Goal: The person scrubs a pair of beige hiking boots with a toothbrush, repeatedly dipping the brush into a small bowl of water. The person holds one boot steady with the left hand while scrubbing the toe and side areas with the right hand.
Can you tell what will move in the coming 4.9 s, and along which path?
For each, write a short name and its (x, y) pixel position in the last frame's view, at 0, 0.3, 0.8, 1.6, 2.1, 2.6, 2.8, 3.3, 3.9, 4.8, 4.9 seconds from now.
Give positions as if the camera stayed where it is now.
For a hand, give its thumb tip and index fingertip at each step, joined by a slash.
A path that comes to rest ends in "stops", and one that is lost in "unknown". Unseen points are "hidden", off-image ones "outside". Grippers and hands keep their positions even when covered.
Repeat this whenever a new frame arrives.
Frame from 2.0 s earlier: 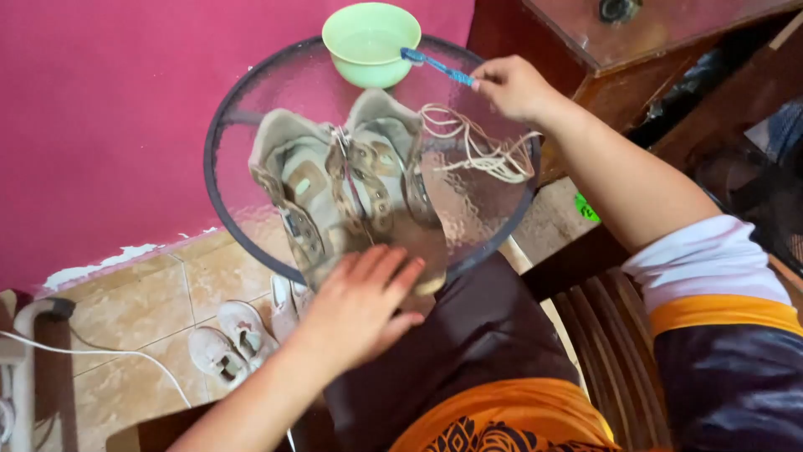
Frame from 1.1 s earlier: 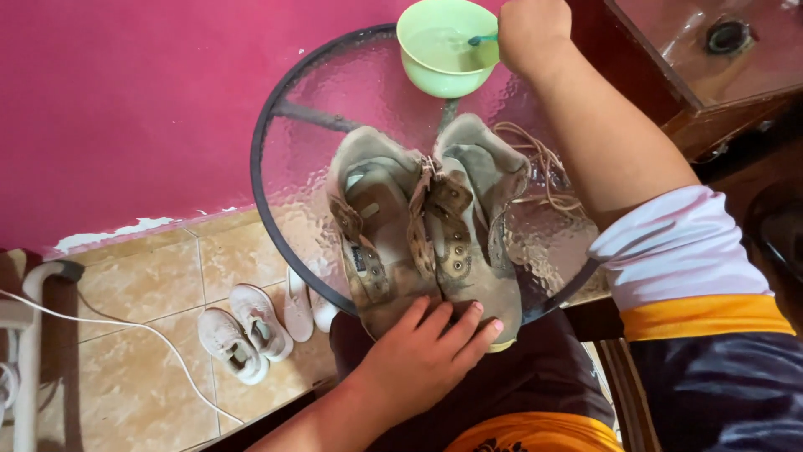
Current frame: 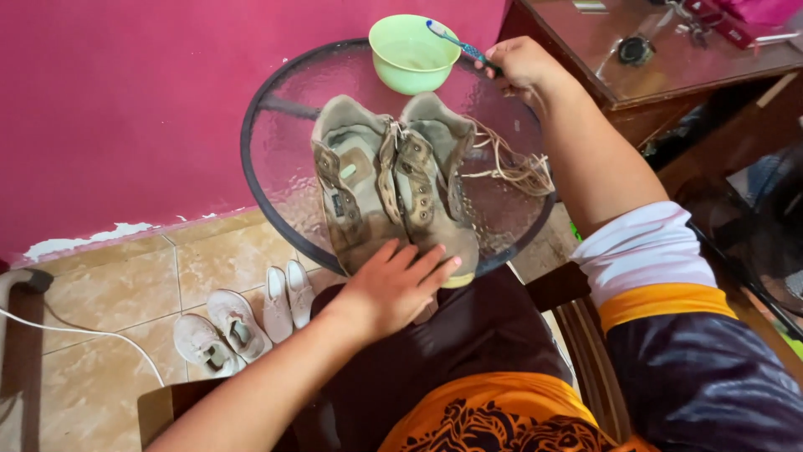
blue toothbrush: (464, 48) (461, 57) (460, 63) (501, 171) (489, 269) (505, 247) (494, 275) (532, 236) (490, 277) (500, 263) (487, 283)
left hand: (435, 296)/(456, 261) (431, 304)/(450, 268) (426, 305)/(451, 270) (431, 302)/(424, 262) (426, 296)/(422, 256) (428, 289)/(421, 256) (431, 289)/(424, 257) (430, 293)/(428, 260) (447, 291)/(440, 259) (439, 300)/(425, 268) (443, 298)/(425, 268)
right hand: (488, 52)/(476, 67) (482, 66)/(473, 77) (476, 83)/(474, 77) (529, 202)/(517, 196) (522, 274)/(510, 266) (537, 256)/(529, 248) (523, 275)/(513, 267) (557, 246)/(547, 239) (522, 272)/(510, 267) (525, 268)/(513, 264) (515, 283)/(504, 277)

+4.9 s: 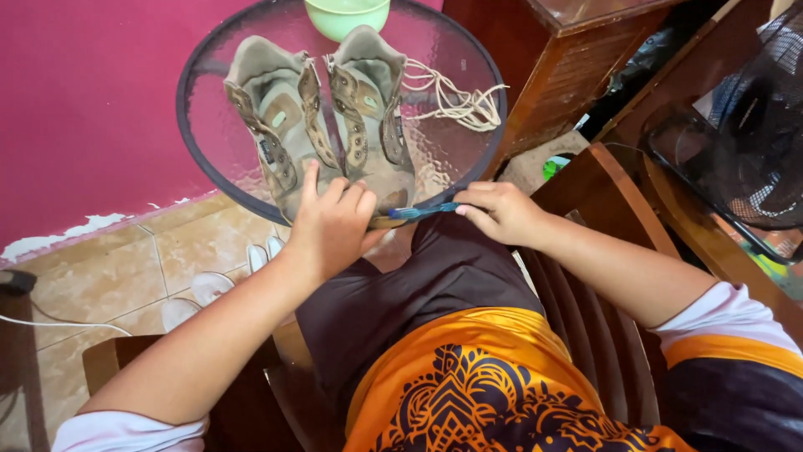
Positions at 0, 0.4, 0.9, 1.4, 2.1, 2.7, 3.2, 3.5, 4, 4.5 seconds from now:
blue toothbrush: (433, 210) (443, 199) (446, 172) (440, 175) (421, 186) (415, 189) (422, 193) stops
right hand: (459, 206)/(448, 203) (467, 197)/(455, 194) (474, 182)/(462, 177) (469, 182)/(456, 179) (452, 183)/(439, 181) (446, 185)/(434, 184) (453, 194)/(439, 189) stops

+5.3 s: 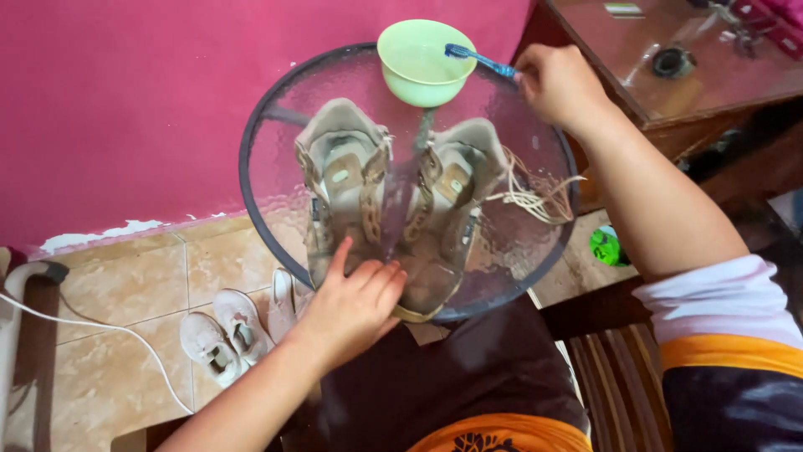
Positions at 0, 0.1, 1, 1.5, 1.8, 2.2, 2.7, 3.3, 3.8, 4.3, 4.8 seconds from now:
blue toothbrush: (487, 62) (474, 51) (470, 57) (502, 207) (482, 252) (489, 251) (487, 243) (475, 248) (455, 272) (440, 248) (468, 302)
beige hiking boot: (449, 216) (448, 215) (447, 211) (453, 209) (458, 204) (457, 205) (456, 206) (454, 205) (452, 203) (454, 199) (456, 219)
left hand: (397, 316)/(402, 271) (398, 316)/(406, 274) (403, 300)/(415, 277) (429, 319)/(395, 295) (441, 322)/(418, 297) (426, 362)/(441, 328) (429, 365)/(438, 340) (428, 376)/(434, 344) (428, 364)/(429, 344) (424, 373)/(433, 343) (425, 362)/(428, 334)
right hand: (523, 75)/(518, 73) (514, 58)/(505, 62) (496, 59)/(492, 74) (544, 211)/(530, 216) (526, 250)/(500, 246) (534, 252)/(511, 247) (533, 243)/(506, 234) (522, 240)/(504, 238) (501, 258)/(502, 263) (470, 225)/(489, 248) (513, 290)/(526, 302)

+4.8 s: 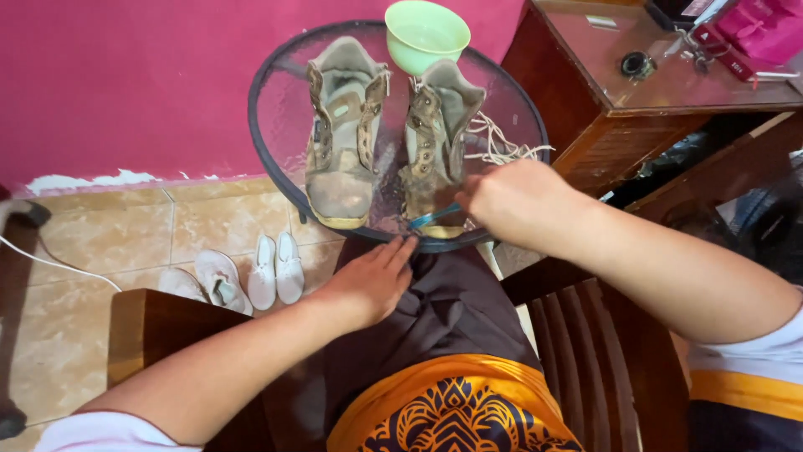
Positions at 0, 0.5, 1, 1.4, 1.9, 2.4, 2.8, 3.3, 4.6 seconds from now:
blue toothbrush: (442, 213) (479, 217) (483, 220) (544, 195) (505, 205) (481, 213) (491, 202) (473, 202) (478, 224)
beige hiking boot: (438, 146) (447, 140) (454, 140) (456, 144) (450, 144) (446, 143) (450, 144) stops
left hand: (399, 289)/(404, 267) (398, 286)/(410, 251) (402, 294)/(413, 263) (420, 292)/(436, 258) (452, 241)/(412, 211) (457, 222)/(411, 190) (453, 229)/(414, 192) stops
right hand: (481, 204)/(490, 216) (526, 227)/(517, 217) (520, 232)/(513, 223) (576, 213)/(576, 208) (533, 222)/(522, 211) (510, 229)/(495, 216) (516, 219)/(505, 209) (505, 216)/(491, 205) (504, 238)/(496, 241)

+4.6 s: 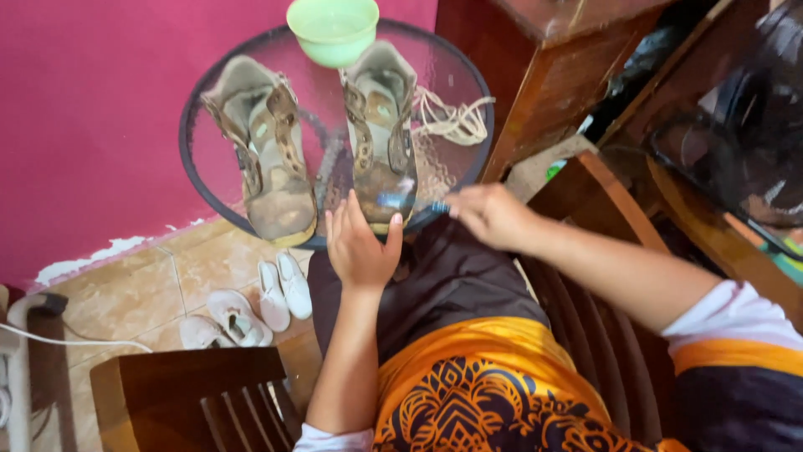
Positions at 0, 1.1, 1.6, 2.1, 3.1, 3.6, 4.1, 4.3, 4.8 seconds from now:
blue toothbrush: (424, 203) (434, 197) (418, 199) (404, 200) (394, 197) (391, 199) (411, 209) (421, 180) (437, 181)
left hand: (398, 217)/(353, 193) (399, 215)/(353, 191) (410, 223)/(355, 193) (412, 225)/(354, 194) (411, 228)/(354, 203) stops
right hand: (453, 209)/(448, 214) (464, 203)/(453, 198) (452, 199)/(439, 193) (443, 198)/(431, 194) (428, 195)/(435, 189) (417, 190)/(424, 185) (451, 207)/(442, 206) (459, 185)/(455, 180) (465, 190)/(455, 182)

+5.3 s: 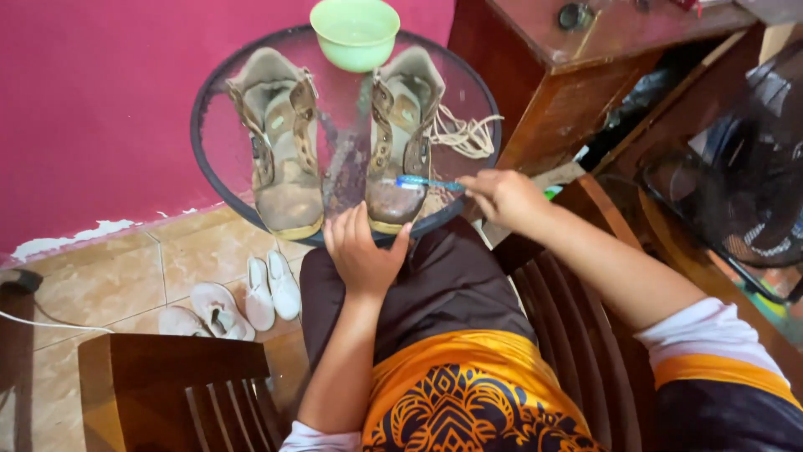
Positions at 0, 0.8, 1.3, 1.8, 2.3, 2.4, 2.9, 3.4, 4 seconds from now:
blue toothbrush: (438, 183) (424, 177) (404, 167) (427, 191) (423, 208) (436, 198) (423, 213) (428, 221) (426, 224)
right hand: (467, 193)/(462, 187) (456, 188)/(448, 179) (436, 180)/(435, 169) (460, 201)/(453, 197) (455, 215)/(444, 210) (466, 207)/(451, 199) (456, 220)/(443, 209) (462, 225)/(455, 215) (458, 220)/(445, 214)

